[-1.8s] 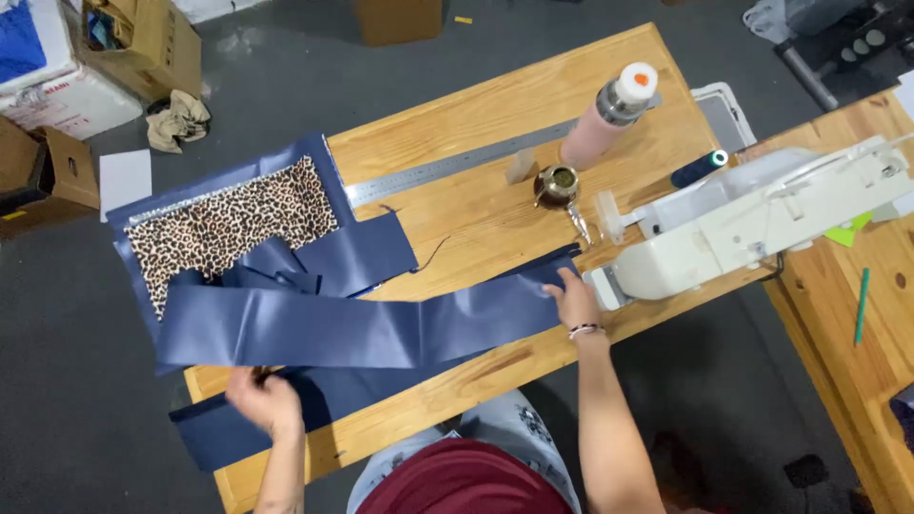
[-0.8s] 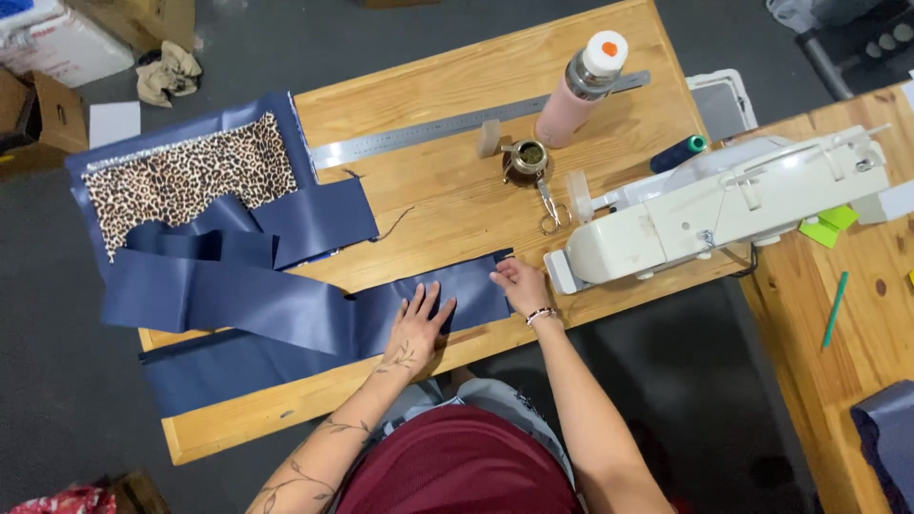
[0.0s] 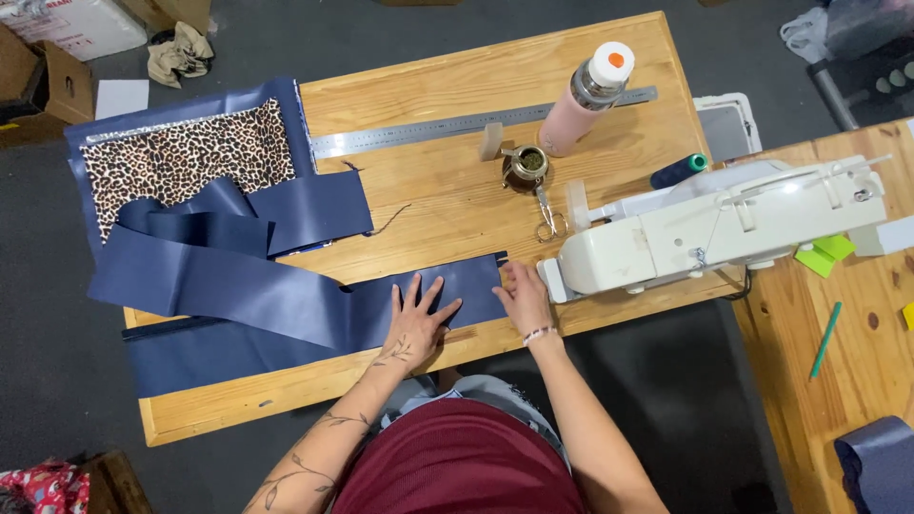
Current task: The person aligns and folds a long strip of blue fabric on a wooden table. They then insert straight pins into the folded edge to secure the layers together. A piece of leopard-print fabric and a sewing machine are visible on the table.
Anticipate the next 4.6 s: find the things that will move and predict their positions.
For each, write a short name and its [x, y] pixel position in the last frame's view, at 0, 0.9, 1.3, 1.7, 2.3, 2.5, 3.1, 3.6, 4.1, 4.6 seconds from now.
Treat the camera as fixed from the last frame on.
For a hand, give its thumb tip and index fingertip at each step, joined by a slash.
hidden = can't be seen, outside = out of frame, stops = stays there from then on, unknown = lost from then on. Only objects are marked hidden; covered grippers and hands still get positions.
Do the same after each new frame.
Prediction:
left hand: [445, 330]/[460, 304] [446, 329]/[446, 286] [445, 329]/[445, 284] [443, 330]/[441, 283] [444, 332]/[441, 285] [446, 333]/[441, 286] [446, 331]/[442, 294] [437, 326]/[441, 298] stops
right hand: [494, 291]/[505, 271] [490, 308]/[483, 279] [490, 311]/[479, 277] [494, 299]/[490, 265] [497, 302]/[491, 271] [497, 302]/[492, 271] [497, 304]/[494, 273] [499, 306]/[498, 272] [500, 307]/[499, 271] [499, 306]/[487, 279]

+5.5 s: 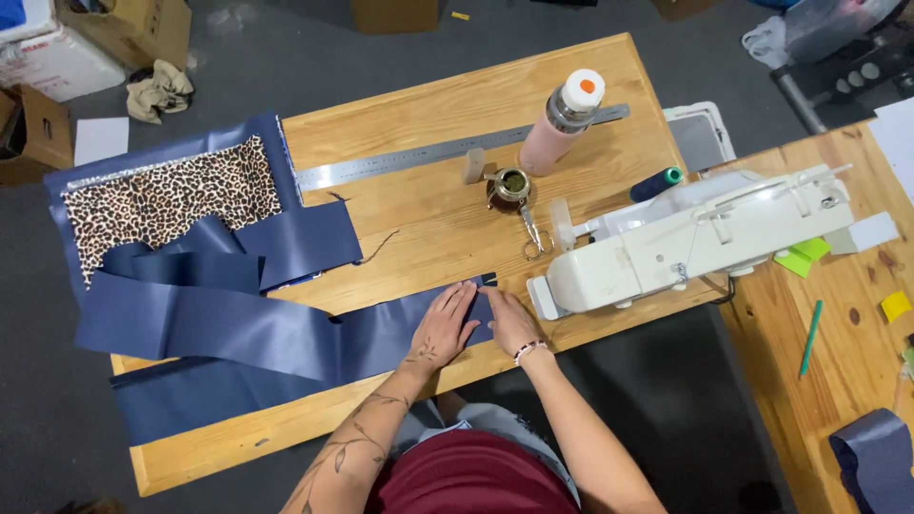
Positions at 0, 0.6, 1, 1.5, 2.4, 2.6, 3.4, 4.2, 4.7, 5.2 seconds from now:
straight pin: hidden hidden hidden hidden hidden [490, 280] [480, 300] [478, 301] [479, 295] [476, 291]
left hand: [478, 320]/[476, 285] [476, 318]/[477, 288] [477, 321]/[476, 292] [478, 321]/[473, 299] [473, 323]/[474, 300] [476, 314]/[475, 285] [470, 311]/[475, 289] [469, 309]/[473, 284] [467, 312]/[472, 285] [461, 308]/[473, 284]
right hand: [490, 321]/[479, 290] [506, 328]/[505, 314] [476, 266]/[473, 246] [447, 247]/[436, 231] [446, 247]/[455, 247] [493, 282]/[497, 279] [482, 303]/[485, 300] [482, 303]/[486, 302] [484, 300]/[485, 298] [477, 292]/[484, 290]

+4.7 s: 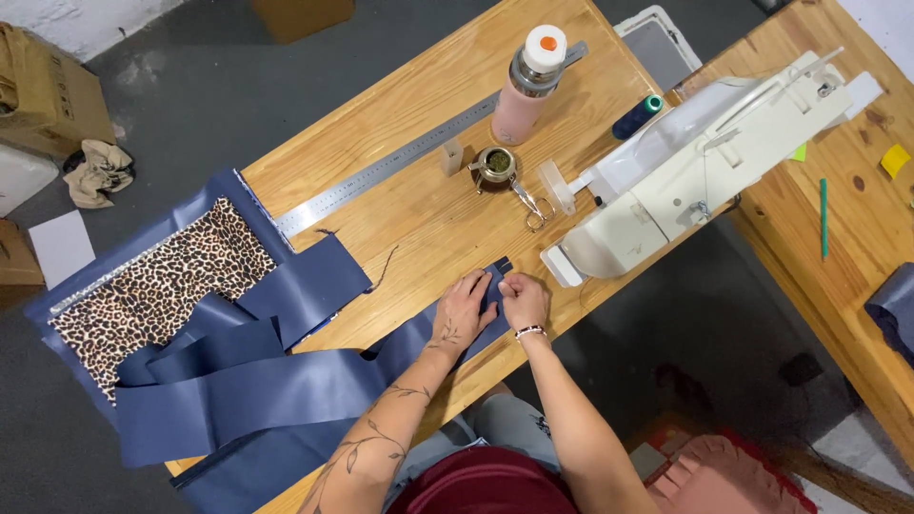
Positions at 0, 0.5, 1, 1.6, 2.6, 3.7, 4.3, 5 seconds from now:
left hand: [494, 304]/[490, 277] [487, 302]/[491, 275] [488, 307]/[493, 276] [491, 313]/[495, 279] [499, 323]/[493, 297] [499, 317]/[506, 292] [506, 318]/[512, 291] [468, 327]/[481, 317]
right hand: [504, 285]/[504, 283] [495, 281]/[502, 276] [497, 287]/[511, 278] [508, 306]/[500, 288] [458, 224]/[449, 193] [519, 275]/[519, 270] [530, 319]/[528, 314] [527, 318]/[526, 314]

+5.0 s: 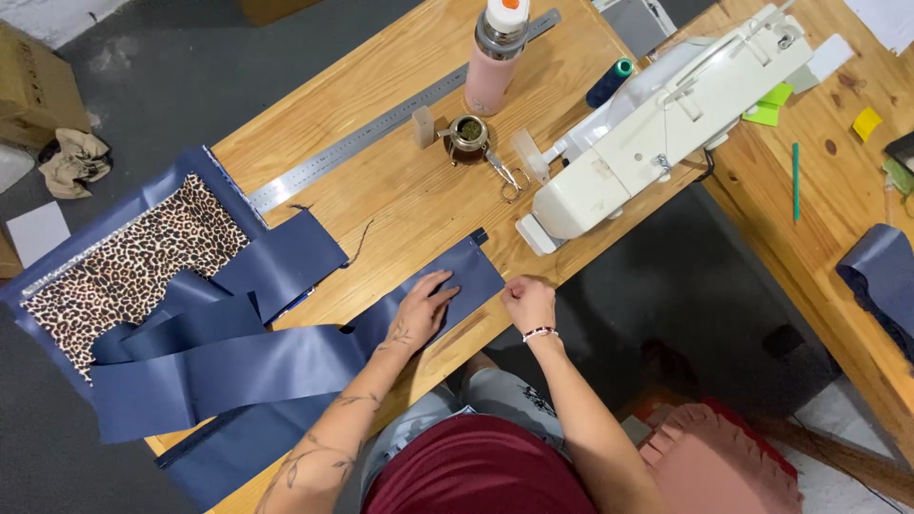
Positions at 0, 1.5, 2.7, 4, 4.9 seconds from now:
left hand: [446, 301]/[459, 290] [424, 356]/[424, 349] [456, 316]/[456, 294] [465, 298]/[487, 275] [470, 298]/[487, 277]
right hand: [507, 291]/[506, 287] [510, 291]/[508, 287] [501, 296]/[487, 282] [501, 290]/[504, 286] [500, 284]/[499, 282]

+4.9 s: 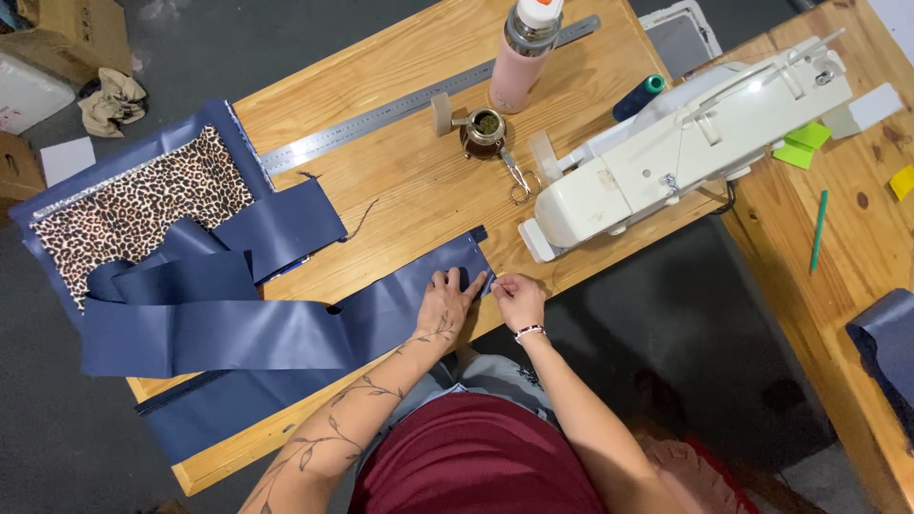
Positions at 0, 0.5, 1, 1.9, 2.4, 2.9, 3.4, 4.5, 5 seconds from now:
metal-rimmed mate cup: [484, 133] [484, 133] [484, 133] [484, 133] [484, 133] [484, 133] [480, 133] [557, 101] [510, 130]
left hand: [461, 294]/[481, 275] [458, 297]/[479, 277] [458, 297]/[487, 276] [454, 313]/[454, 284] [405, 331]/[407, 312] [425, 319]/[429, 303] [406, 323]/[413, 308] [289, 295]/[299, 292] [100, 341]/[128, 342]
right hand: [493, 285]/[493, 282] [490, 283]/[490, 281] [494, 285]/[508, 275] [487, 277]/[490, 276] [476, 239]/[491, 204] [444, 214]/[441, 201] [450, 147]/[515, 116] [534, 112]/[604, 113] [297, 286]/[283, 277]

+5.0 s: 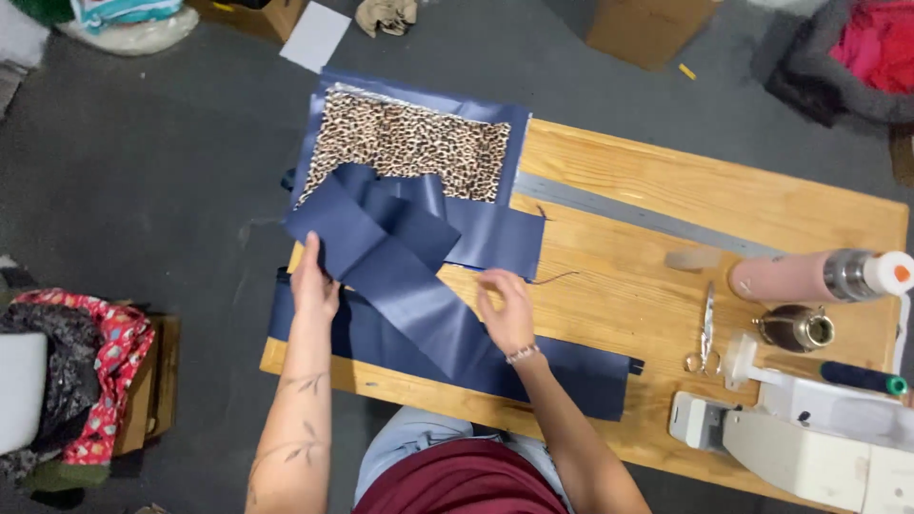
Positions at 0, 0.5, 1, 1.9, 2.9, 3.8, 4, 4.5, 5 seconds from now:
long blue fabric strip: [388, 276] [423, 258] [479, 271] [517, 321] [517, 306] [478, 296] [458, 307] [449, 307] [436, 302]
left hand: [314, 228]/[317, 237] [478, 307]/[476, 317] [449, 275]/[425, 248] [517, 338]/[508, 309] [440, 298]/[415, 262] [334, 286]/[336, 282] [279, 312]/[283, 311] [327, 326]/[305, 314] [375, 343]/[352, 320]
right hand: [479, 293]/[478, 281] [399, 284]/[435, 223] [495, 309]/[525, 271] [588, 340]/[557, 323] [585, 336]/[568, 319] [574, 346]/[581, 352] [595, 356]/[601, 373] [531, 351]/[536, 351] [501, 274]/[508, 293]

